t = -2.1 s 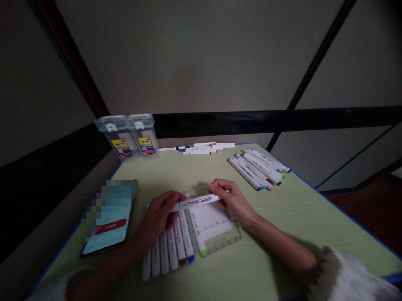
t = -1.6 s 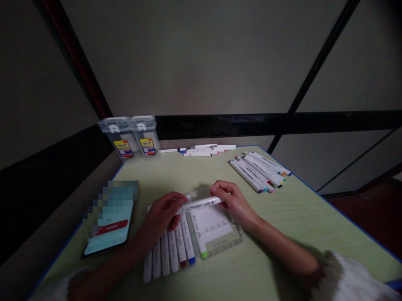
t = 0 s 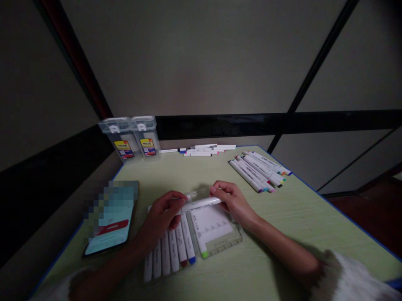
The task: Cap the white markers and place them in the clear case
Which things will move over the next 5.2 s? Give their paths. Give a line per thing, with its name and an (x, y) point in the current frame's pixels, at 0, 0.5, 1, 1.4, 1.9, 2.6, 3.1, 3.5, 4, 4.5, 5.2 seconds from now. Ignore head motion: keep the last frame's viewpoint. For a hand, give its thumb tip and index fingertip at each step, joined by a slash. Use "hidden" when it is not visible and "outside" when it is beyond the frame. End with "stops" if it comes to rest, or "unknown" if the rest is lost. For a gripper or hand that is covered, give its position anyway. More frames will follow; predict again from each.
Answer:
left hand: (186, 200)/(187, 202) (186, 200)/(187, 205) (186, 201)/(186, 207) (188, 205)/(188, 212) (189, 206)/(189, 213) (188, 206)/(189, 213) (189, 207)/(190, 214) (189, 205)/(189, 211) (187, 203)/(187, 205) (188, 204)/(188, 207) (188, 206)/(189, 209)

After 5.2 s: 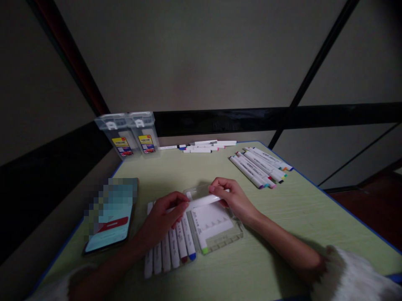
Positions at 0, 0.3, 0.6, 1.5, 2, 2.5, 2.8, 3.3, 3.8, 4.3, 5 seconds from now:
white marker with yellow ends: (200, 202) (201, 202) (201, 202) (202, 200) (203, 198) (202, 198) (201, 197) (200, 195) (199, 196) (196, 195) (193, 196)
left hand: (188, 203)/(188, 206) (188, 203)/(189, 207) (188, 203)/(189, 208) (185, 196)/(187, 206) (182, 193)/(184, 204) (181, 193)/(183, 202) (181, 193)/(180, 199) (181, 193)/(179, 195) (181, 194)/(179, 197) (178, 191)/(175, 195) (173, 190)/(172, 194)
right hand: (208, 188)/(214, 196) (208, 188)/(214, 196) (208, 188)/(214, 196) (214, 180)/(218, 191) (218, 178)/(219, 192) (218, 177)/(214, 194) (216, 178)/(214, 194) (215, 179)/(213, 194) (212, 182)/(214, 196) (208, 186)/(214, 197) (206, 189)/(211, 200)

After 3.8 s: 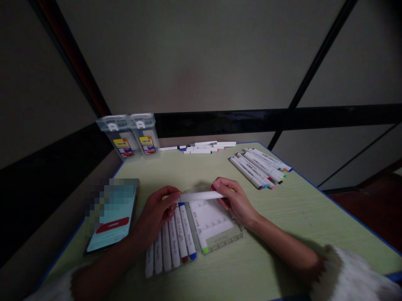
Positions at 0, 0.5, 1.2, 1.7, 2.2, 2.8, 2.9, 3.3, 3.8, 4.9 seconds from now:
left hand: (181, 194)/(179, 198) (178, 192)/(175, 195) (174, 191)/(173, 195) stops
right hand: (212, 182)/(214, 196) (208, 186)/(214, 198) (206, 190)/(211, 200) (206, 190)/(211, 200) (205, 191)/(210, 200) (205, 193)/(210, 202) stops

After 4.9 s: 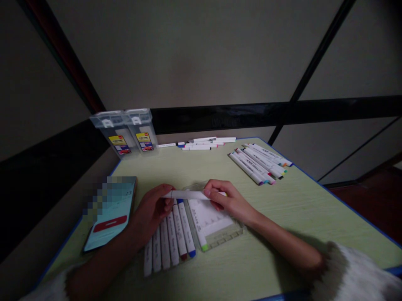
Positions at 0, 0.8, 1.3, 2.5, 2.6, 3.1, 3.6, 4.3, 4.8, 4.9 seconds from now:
right hand: (203, 191)/(209, 201) (202, 196)/(206, 202) (201, 193)/(208, 203) (205, 187)/(209, 195) (205, 187)/(209, 195) (205, 187)/(209, 197) (204, 190)/(209, 197) (201, 196)/(207, 202) (203, 191)/(210, 195) (206, 186)/(212, 193)

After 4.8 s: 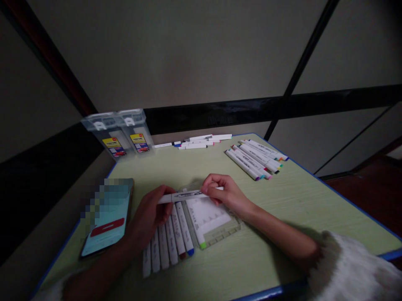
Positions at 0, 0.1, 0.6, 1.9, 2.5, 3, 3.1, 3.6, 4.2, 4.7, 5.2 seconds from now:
left hand: (169, 186)/(175, 196) (167, 185)/(176, 196) (176, 191)/(179, 196) (176, 193)/(177, 193) (173, 188)/(180, 198) (178, 195)/(178, 194) (178, 194)/(178, 197) (176, 190)/(173, 206) (180, 196)/(178, 196) (179, 194)/(177, 202) (179, 193)/(175, 205)
right hand: (199, 189)/(206, 193) (202, 184)/(209, 191) (206, 178)/(209, 189) (205, 181)/(211, 187) (205, 179)/(211, 189) stops

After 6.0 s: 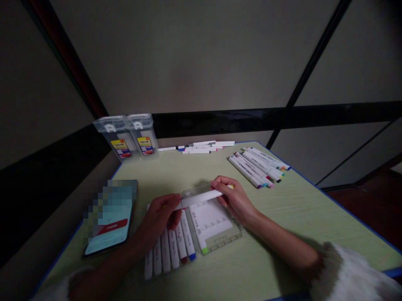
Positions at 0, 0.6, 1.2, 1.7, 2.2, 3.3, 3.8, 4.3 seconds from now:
white marker with yellow ends: (200, 198) (200, 197) (201, 199) (202, 200) (203, 199) (207, 212) (206, 208) (208, 206)
left hand: (183, 197)/(178, 218) (187, 204)/(185, 200) (187, 200)/(183, 215) (188, 204)/(188, 204) (191, 208)/(188, 208) (203, 233)/(193, 238) (198, 227)/(204, 211) (199, 231)/(207, 209)

